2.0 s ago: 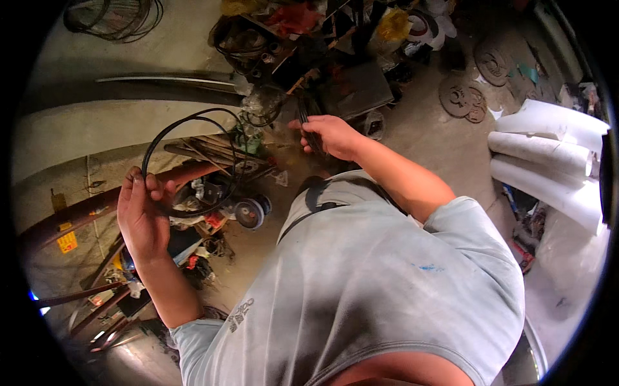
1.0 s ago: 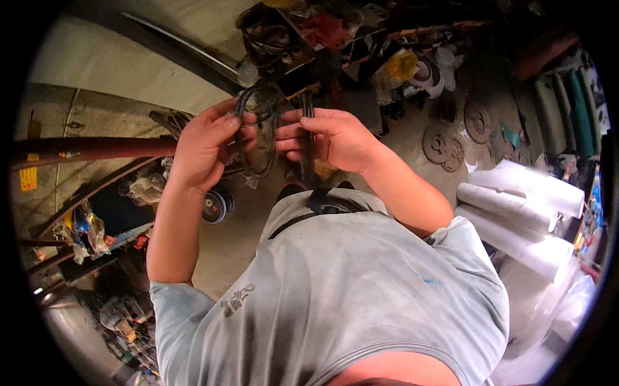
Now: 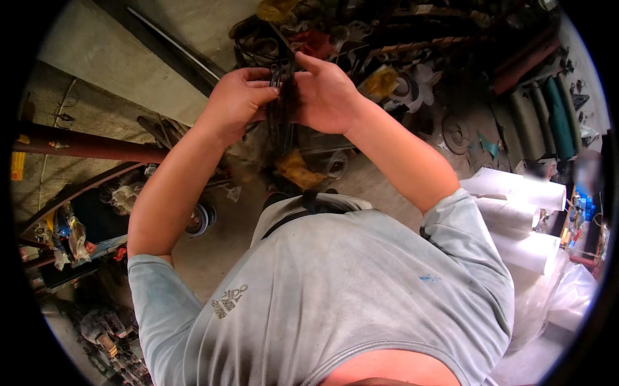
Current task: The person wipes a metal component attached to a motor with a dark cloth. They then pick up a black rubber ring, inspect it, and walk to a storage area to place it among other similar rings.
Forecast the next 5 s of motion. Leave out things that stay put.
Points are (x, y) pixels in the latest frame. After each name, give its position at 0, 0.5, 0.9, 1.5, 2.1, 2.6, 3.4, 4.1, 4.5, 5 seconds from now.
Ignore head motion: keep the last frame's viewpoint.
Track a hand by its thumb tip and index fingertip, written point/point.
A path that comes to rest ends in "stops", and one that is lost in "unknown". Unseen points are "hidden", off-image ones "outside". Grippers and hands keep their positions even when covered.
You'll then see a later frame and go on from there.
bundle of black rubber rings: (278, 104) (283, 116) (274, 80) (229, 81) (259, 124) (254, 124) (232, 139) (230, 137) (226, 129) (226, 125)
left hand: (279, 87)/(270, 72) (273, 77)/(272, 66) (238, 18)/(248, 12) (182, 23)/(191, 11) (215, 81)/(220, 58) (221, 85)/(225, 64) (184, 98)/(195, 81) (173, 97)/(186, 92) (159, 91)/(177, 85) (160, 87)/(176, 79)
right hand: (300, 55)/(270, 79) (288, 49)/(261, 75) (328, 8)/(286, 42) (339, 139)/(328, 137) (309, 142)/(301, 133) (293, 167)/(288, 156) (271, 188)/(267, 177) (272, 184)/(272, 175) (272, 186)/(267, 176) (265, 189)/(262, 177)

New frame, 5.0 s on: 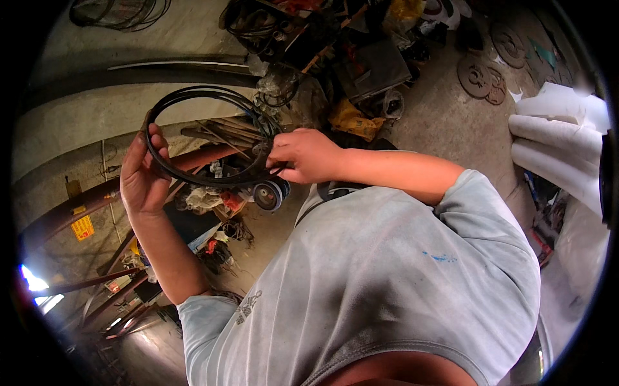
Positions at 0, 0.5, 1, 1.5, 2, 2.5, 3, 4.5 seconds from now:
bundle of black rubber rings: (211, 136) (210, 130) (233, 129) (230, 134) (236, 124) (232, 123) (222, 126) (250, 69)
small bunch of black rubber rings: hidden hidden (286, 66) (386, 66) (327, 82) (310, 114) (305, 106) outside
left hand: (138, 141)/(148, 126) (154, 127)/(164, 113) (182, 122)/(190, 100) (187, 132)/(192, 105) (185, 127)/(188, 102) (165, 118)/(177, 87) (146, 123)/(160, 91) (213, 108)/(230, 94)
right hand: (280, 174)/(274, 164) (282, 158)/(281, 157) (270, 74)/(259, 87) (353, 25)/(340, 18) (297, 79)/(283, 90) (294, 102)/(285, 109) (285, 117)/(280, 118) (267, 11)/(264, 5)

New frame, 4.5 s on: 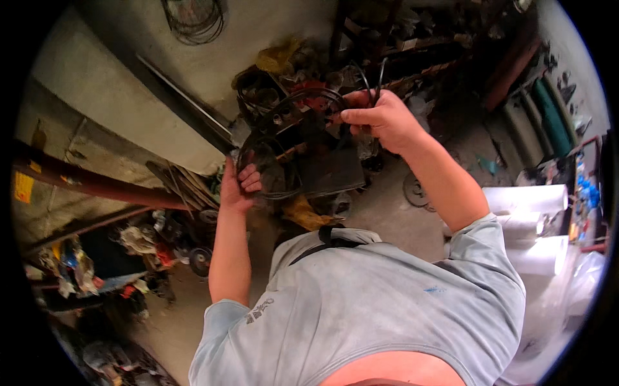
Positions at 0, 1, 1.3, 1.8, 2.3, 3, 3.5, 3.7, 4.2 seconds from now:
bundle of black rubber rings: (293, 143) (335, 139) (337, 131) (287, 153) (271, 165) (270, 165) (260, 155) (258, 150) (214, 149)
small bunch of black rubber rings: (370, 98) (367, 113) (406, 117) (365, 138) (351, 149) (336, 157) (332, 163) (334, 161) (313, 156)
left hand: (230, 158)/(250, 153) (301, 155)/(302, 146) (288, 159)/(291, 157) (206, 171)/(221, 162) (197, 176)/(207, 168) (216, 151)/(228, 140) (182, 121)/(199, 111) (176, 120)/(193, 108) (170, 119)/(181, 114)
right hand: (345, 115)/(339, 108) (360, 128)/(354, 118) (389, 98)/(389, 91) (364, 126)/(356, 121) (337, 149)/(336, 145) (323, 162)/(319, 157) (326, 159)/(319, 151) (326, 157)/(321, 150) (300, 162)/(293, 159)

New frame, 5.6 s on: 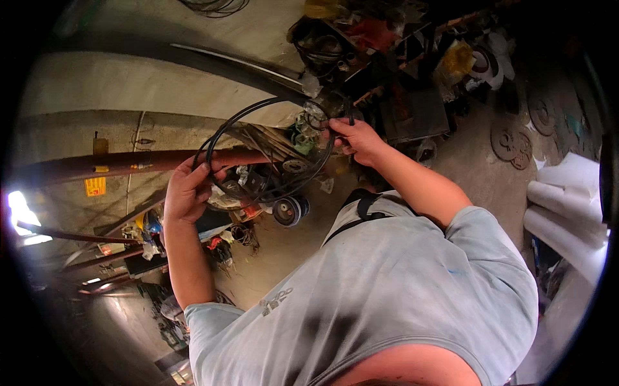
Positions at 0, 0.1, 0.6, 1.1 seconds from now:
bundle of black rubber rings: (268, 149) (269, 149) (235, 167) (222, 193)
small bunch of black rubber rings: (343, 118) (345, 117) (351, 47) (342, 10)
left hand: (206, 163)/(210, 155) (208, 163)/(212, 155) (229, 168)/(234, 164) (221, 205)/(214, 185)
right hand: (333, 121)/(327, 127) (335, 118)/(329, 124) (337, 47)/(340, 57) (322, 5)/(327, 12)

